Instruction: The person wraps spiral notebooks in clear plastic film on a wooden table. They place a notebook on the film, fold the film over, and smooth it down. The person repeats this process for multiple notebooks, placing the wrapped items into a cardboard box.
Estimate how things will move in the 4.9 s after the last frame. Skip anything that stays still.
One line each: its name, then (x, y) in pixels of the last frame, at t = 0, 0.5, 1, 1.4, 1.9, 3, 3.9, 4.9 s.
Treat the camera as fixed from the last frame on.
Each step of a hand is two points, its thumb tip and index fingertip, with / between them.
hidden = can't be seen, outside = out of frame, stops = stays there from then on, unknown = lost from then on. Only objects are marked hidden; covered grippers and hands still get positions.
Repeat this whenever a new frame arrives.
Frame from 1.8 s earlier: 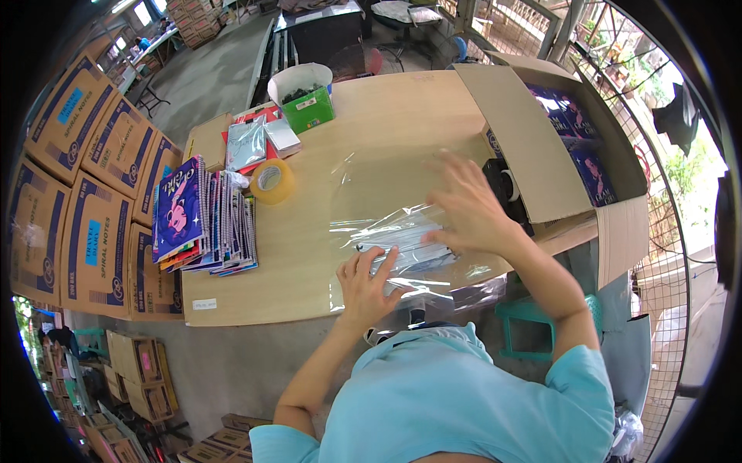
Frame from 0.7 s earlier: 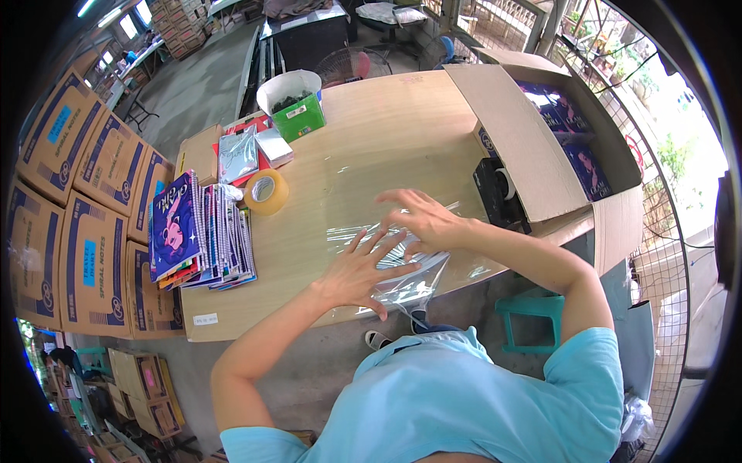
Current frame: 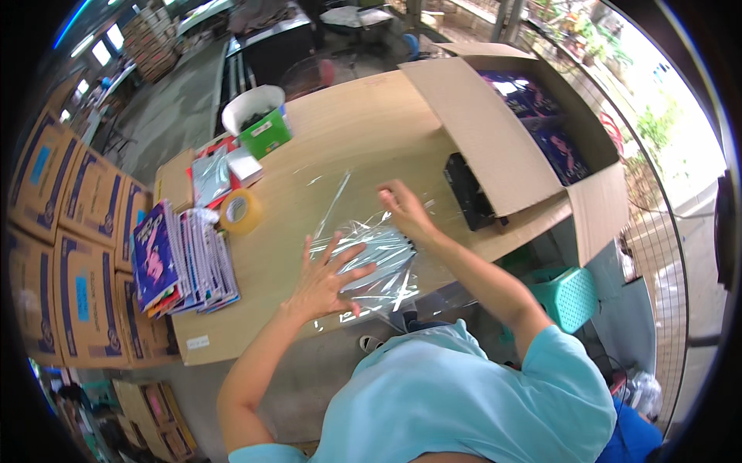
left hand: (364, 317)/(374, 268) (360, 320)/(371, 268) (361, 318)/(375, 266) (372, 296)/(378, 264) (337, 228)/(314, 195) (362, 274)/(346, 271) (352, 258)/(349, 255) (370, 270)/(370, 231)
right hand: (381, 197)/(387, 188) (491, 199)/(499, 187) (434, 227)/(432, 203) (371, 254)/(367, 190) (408, 307)/(404, 249) (392, 258)/(395, 250) (387, 236)/(372, 218) (402, 279)/(380, 269)

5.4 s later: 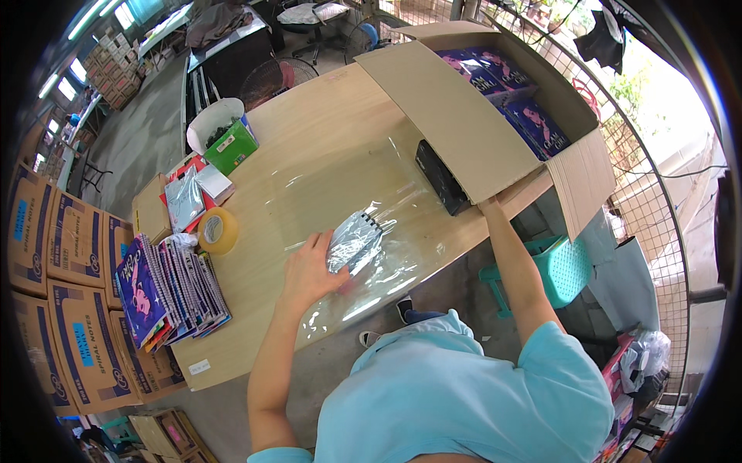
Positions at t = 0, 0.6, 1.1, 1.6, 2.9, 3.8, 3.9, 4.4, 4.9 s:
plastic-wrapped bundle of spiral notebooks: (351, 244) (346, 247) (356, 253) (386, 265) hidden hidden hidden hidden hidden
stack of spiral notebooks with purple and blue-pink covers: (141, 292) (141, 292) (141, 292) (141, 292) (141, 292) (141, 292) (141, 292) (156, 285) (159, 267)
left hand: (344, 271)/(329, 234) (340, 272)/(324, 235) (359, 277)/(334, 245) (347, 287)/(327, 264) (379, 313)/(366, 274) (346, 326)/(345, 296) (325, 322)/(310, 296) (132, 304)/(148, 318) (133, 288)/(144, 297)
right hand: (467, 175)/(470, 166) (405, 243)/(406, 250) (384, 258)/(391, 258) (431, 295)/(421, 217) (401, 279)/(383, 265) (448, 262)/(425, 252) (449, 261)/(429, 250) (166, 265)/(185, 266) (153, 271)/(160, 274)

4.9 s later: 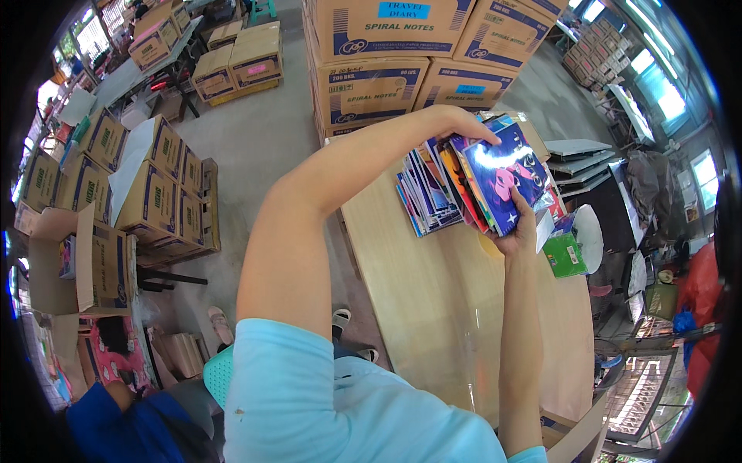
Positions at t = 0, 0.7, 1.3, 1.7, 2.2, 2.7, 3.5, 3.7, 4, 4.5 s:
stack of spiral notebooks with purple and blue-pink covers: (501, 176) (496, 403) (496, 389) (497, 391) (496, 396) (487, 390) (457, 392) (455, 387) (464, 386) (465, 380)
left hand: (499, 147)/(476, 147) (485, 400)/(524, 379) (472, 391)/(508, 345) (473, 398)/(513, 345) (488, 396)/(510, 358) (482, 375)/(497, 358) (442, 370)/(438, 372) (439, 364)/(438, 369) (442, 369)/(441, 374) (440, 363)/(436, 368)
right hand: (514, 186)/(499, 182) (503, 414)/(506, 390) (472, 406)/(510, 403) (469, 407)/(503, 403) (479, 413)/(505, 408) (478, 407)/(495, 406) (486, 374)/(481, 379) (481, 367)/(478, 373) (482, 362)/(484, 369) (479, 355)/(484, 363)

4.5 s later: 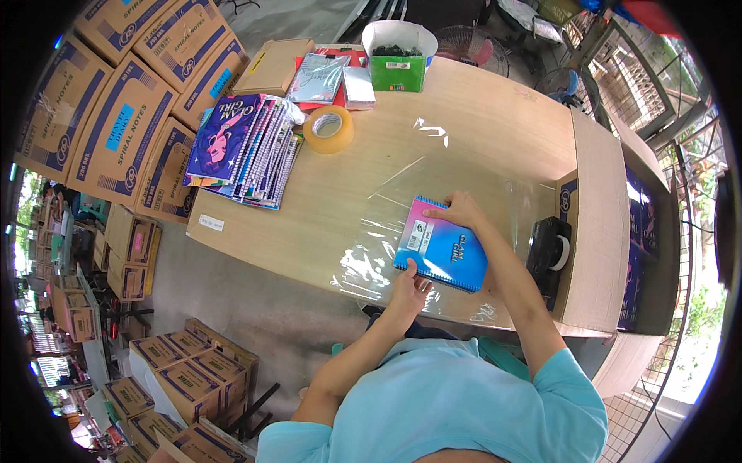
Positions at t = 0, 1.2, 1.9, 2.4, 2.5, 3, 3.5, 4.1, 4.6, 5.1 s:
clear plastic film sheet: (429, 237) (445, 244) (447, 235) (430, 231) (429, 232) (427, 228) (433, 226) (437, 235) (440, 241) (443, 246)
left hand: (408, 256)/(416, 260) (405, 273)/(404, 264) (446, 309)/(458, 280) (442, 301)/(457, 271) (442, 302)/(458, 271) (440, 303)/(457, 275) (440, 300)/(459, 273) (436, 306)/(458, 267) (437, 296)/(450, 266) (440, 293)/(445, 253)
right hand: (426, 215)/(447, 213) (428, 290)/(430, 280) (501, 257)/(504, 255) (451, 198)/(459, 203) (438, 198)/(447, 207) (464, 167)/(463, 159) (464, 176)/(465, 165) (461, 199)/(456, 193) (445, 251)/(442, 245) (439, 263)/(437, 258)

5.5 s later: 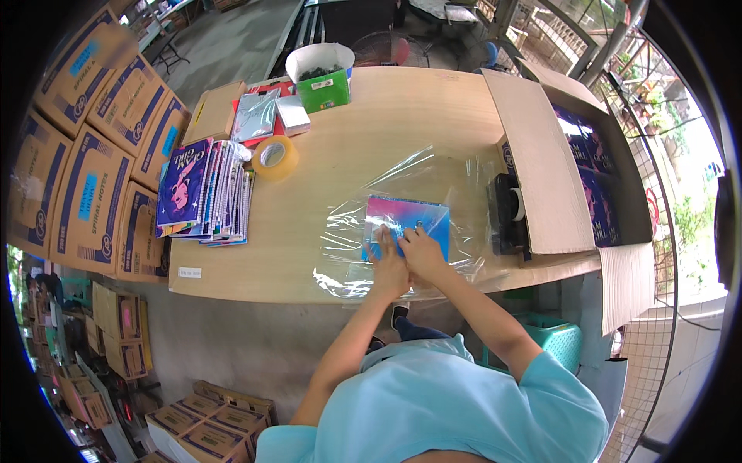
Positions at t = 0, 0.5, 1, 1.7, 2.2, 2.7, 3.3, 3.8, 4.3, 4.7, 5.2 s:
stack of spiral notebooks with purple and blue-pink covers: (407, 230) (407, 230) (407, 230) (407, 230) (407, 230) (407, 230) (407, 230) (407, 230) (407, 230) (405, 235) (420, 212)
left hand: (407, 279)/(407, 240) (351, 235)/(364, 226) (397, 265)/(411, 241) (398, 264)/(421, 245) unknown
right hand: (406, 255)/(402, 242) (405, 265)/(402, 241) (425, 270)/(430, 246) (504, 239)/(515, 231) (515, 254)/(513, 254) (405, 251)/(408, 246) (427, 240)/(439, 223) (434, 264)/(433, 230) (472, 325)/(465, 305) (388, 213)/(396, 197) (436, 215)/(451, 185)

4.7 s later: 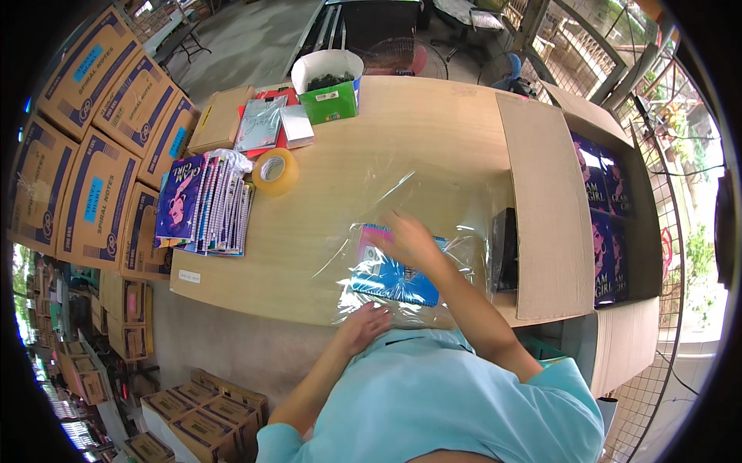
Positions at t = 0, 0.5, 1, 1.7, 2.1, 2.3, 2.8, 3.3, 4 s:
stack of spiral notebooks with purple and blue-pink covers: (398, 266) (414, 245) (405, 244) (400, 244) (402, 244) (405, 246) (406, 249) (406, 253) (397, 243)
left hand: (373, 312)/(377, 304) (405, 274)/(367, 234) (395, 275)/(377, 228) (386, 261)/(347, 234) (378, 272)/(375, 249) (387, 299)/(386, 252) (372, 297)/(404, 254) (367, 292)/(409, 260) (378, 320)/(396, 297)
right hand: (379, 246)/(390, 229) (425, 256)/(447, 222) (435, 272)/(454, 230) (392, 259)/(404, 227) (406, 280)/(408, 276) (441, 276)/(438, 261) (433, 246)/(413, 229) (422, 242)/(413, 238) (401, 250)/(425, 177)

